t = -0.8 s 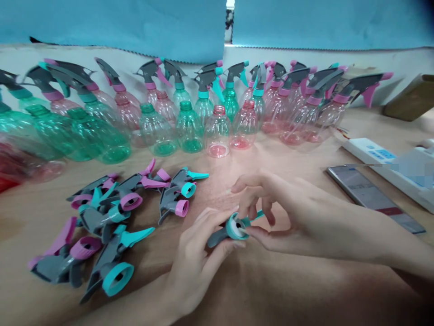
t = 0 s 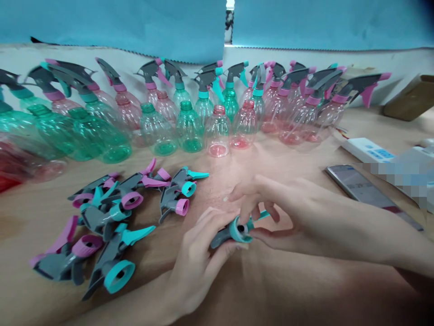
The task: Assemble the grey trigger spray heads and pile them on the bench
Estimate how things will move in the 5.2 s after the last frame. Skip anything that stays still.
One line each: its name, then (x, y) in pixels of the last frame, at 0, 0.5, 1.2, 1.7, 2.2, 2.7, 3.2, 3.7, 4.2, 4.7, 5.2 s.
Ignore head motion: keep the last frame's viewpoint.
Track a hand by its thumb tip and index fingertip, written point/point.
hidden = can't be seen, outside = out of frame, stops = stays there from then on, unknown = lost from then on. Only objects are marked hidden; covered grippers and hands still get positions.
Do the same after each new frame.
grey spray head with teal trigger: (235, 232) (244, 230) (295, 206) (303, 190) (307, 189) (316, 185) stops
grey spray head with pink trigger: (173, 203) (173, 203) (173, 209) (186, 233) (275, 254) (255, 243) (238, 226) (232, 223) (235, 230) (234, 224) (235, 223)
left hand: (242, 241)/(247, 224) (243, 240)/(248, 225) (180, 218)/(185, 202) (192, 237)/(189, 220) (254, 245)/(260, 230) (247, 243)/(249, 244) (234, 231)/(237, 219) (230, 228)/(231, 215) (234, 231)/(236, 223) (239, 232)/(236, 213) (238, 232)/(236, 213)
right hand: (262, 233)/(243, 215) (252, 257)/(252, 225) (300, 215)/(294, 209) (311, 199)/(301, 194) (293, 246)/(293, 258) (271, 227)/(267, 248) (253, 225)/(260, 238) (255, 227)/(271, 231) (255, 226)/(244, 231) (263, 216)/(266, 208) (254, 208)/(259, 201)

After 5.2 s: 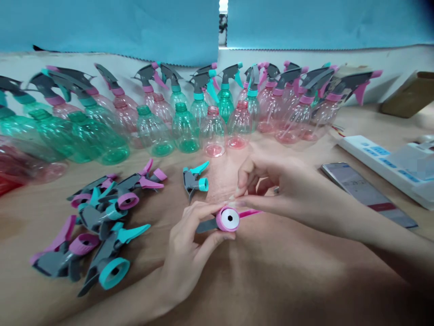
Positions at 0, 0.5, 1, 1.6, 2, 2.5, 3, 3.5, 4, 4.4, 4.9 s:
grey spray head with pink trigger: (224, 220) (223, 220) (223, 222) (223, 223) (223, 221) (221, 221) (245, 239) (307, 190) (311, 177) (314, 184) (310, 184)
grey spray head with teal trigger: (195, 181) (195, 181) (195, 181) (195, 181) (195, 181) (195, 181) (195, 181) (195, 181) (199, 180) (207, 189) (231, 233)
left hand: (229, 229)/(226, 211) (230, 229)/(227, 210) (230, 231)/(228, 211) (230, 233)/(228, 219) (230, 232)/(228, 216) (232, 232)/(230, 217) (244, 243)/(237, 232) (218, 202)/(224, 187) (202, 190)/(213, 174) (213, 197)/(219, 190) (228, 239)/(238, 227)
right hand: (241, 205)/(245, 198) (246, 216)/(236, 211) (244, 224)/(235, 214) (246, 222)/(217, 197) (241, 222)/(218, 194) (243, 219)/(234, 208) (260, 267)/(263, 247) (322, 202)/(319, 192) (312, 182)/(306, 177) (310, 191)/(301, 188) (248, 232)/(247, 236)

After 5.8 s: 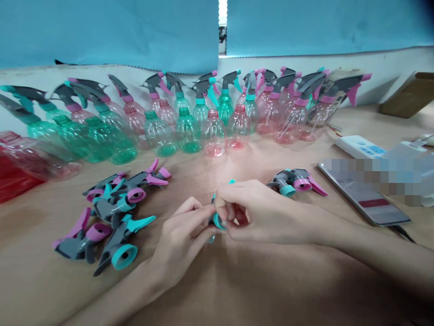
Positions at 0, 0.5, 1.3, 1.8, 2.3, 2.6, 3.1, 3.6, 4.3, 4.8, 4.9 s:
left hand: (217, 224)/(220, 228) (212, 221)/(219, 211) (219, 225)/(219, 205) (219, 226)/(222, 214) (219, 226)/(217, 213) (220, 227)/(218, 214) (219, 228)/(218, 214) (217, 225)/(215, 215) (220, 228)/(219, 216) stops
right hand: (230, 227)/(233, 225) (230, 217)/(224, 219) (226, 209)/(228, 193) (226, 207)/(223, 191) (230, 218)/(222, 215) (227, 220)/(217, 212) (228, 215)/(225, 216) (224, 219)/(228, 220) (221, 222)/(224, 217) (230, 223)/(226, 220) (233, 224)/(226, 220)

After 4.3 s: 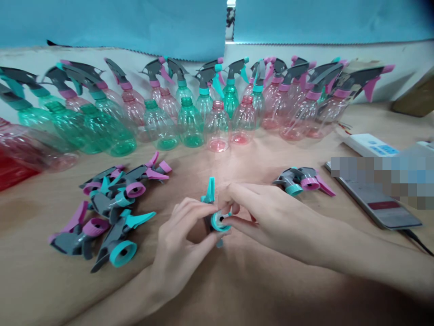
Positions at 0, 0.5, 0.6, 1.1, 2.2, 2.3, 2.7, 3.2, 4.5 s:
grey spray head with teal trigger: (218, 219) (219, 220) (220, 220) (220, 222) (249, 222) (260, 226) (321, 229) (324, 202) hidden
grey spray head with teal trigger: (117, 239) (117, 239) (117, 239) (117, 239) (117, 239) (117, 239) (117, 239) (117, 239) (142, 251)
left hand: (224, 227)/(223, 215) (223, 227)/(225, 213) (224, 228)/(225, 213) (224, 229)/(224, 218) (251, 233)/(254, 208) (267, 239)/(266, 211) (342, 266)/(355, 223) (291, 240)/(301, 226) (158, 261)/(169, 253)
right hand: (226, 222)/(230, 217) (236, 224)/(232, 220) (239, 224)/(232, 220) (234, 228)/(234, 226) (259, 252)/(260, 220) (265, 250)/(266, 222) (346, 246)/(325, 223) (347, 191)/(337, 182) (255, 239)/(245, 223)

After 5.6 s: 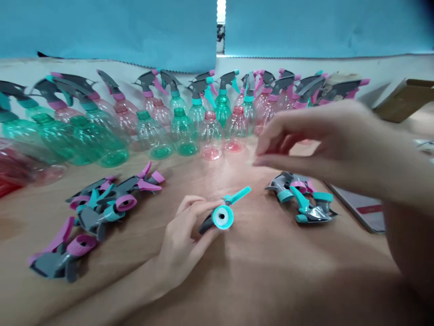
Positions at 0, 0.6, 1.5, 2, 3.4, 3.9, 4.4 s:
grey spray head with teal trigger: (218, 216) (198, 211) (178, 217) stops
grey spray head with pink trigger: (60, 259) (60, 259) (48, 267) (94, 272) (77, 272) stops
grey spray head with teal trigger: (95, 218) (95, 218) (101, 230) (134, 259) stops
grey spray head with pink trigger: (126, 192) (126, 192) (126, 192) (145, 210) (248, 248) (247, 245) (239, 242)
grey spray head with teal trigger: (102, 197) (102, 197) (99, 211) (113, 221) (116, 220) stops
left hand: (220, 224)/(223, 206) (200, 221)/(206, 208) (112, 216)/(121, 191) (102, 225)/(111, 204) (239, 250)/(250, 231) (232, 240)/(248, 241) (236, 239)/(237, 246)

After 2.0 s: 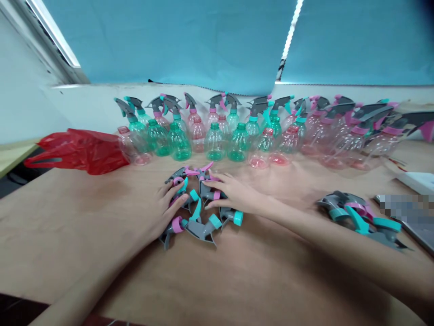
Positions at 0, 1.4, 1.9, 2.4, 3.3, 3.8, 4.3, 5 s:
grey spray head with pink trigger: (211, 192) (311, 232) (309, 231) (302, 227) (294, 222) stops
grey spray head with teal trigger: (183, 196) (192, 194) stops
left hand: (182, 195)/(183, 183) (299, 237)/(312, 223) (292, 228)/(308, 232) (297, 227)/(296, 234) (289, 225)/(294, 223) (291, 232)/(295, 210) (285, 232)/(291, 211) (283, 230)/(294, 213)
right hand: (208, 208)/(203, 182) (329, 221)/(311, 223) (325, 227)/(325, 235) (319, 215)/(325, 231) (305, 218)/(315, 216) (308, 212)/(303, 212) (310, 212)/(312, 213) (313, 217)/(318, 224)

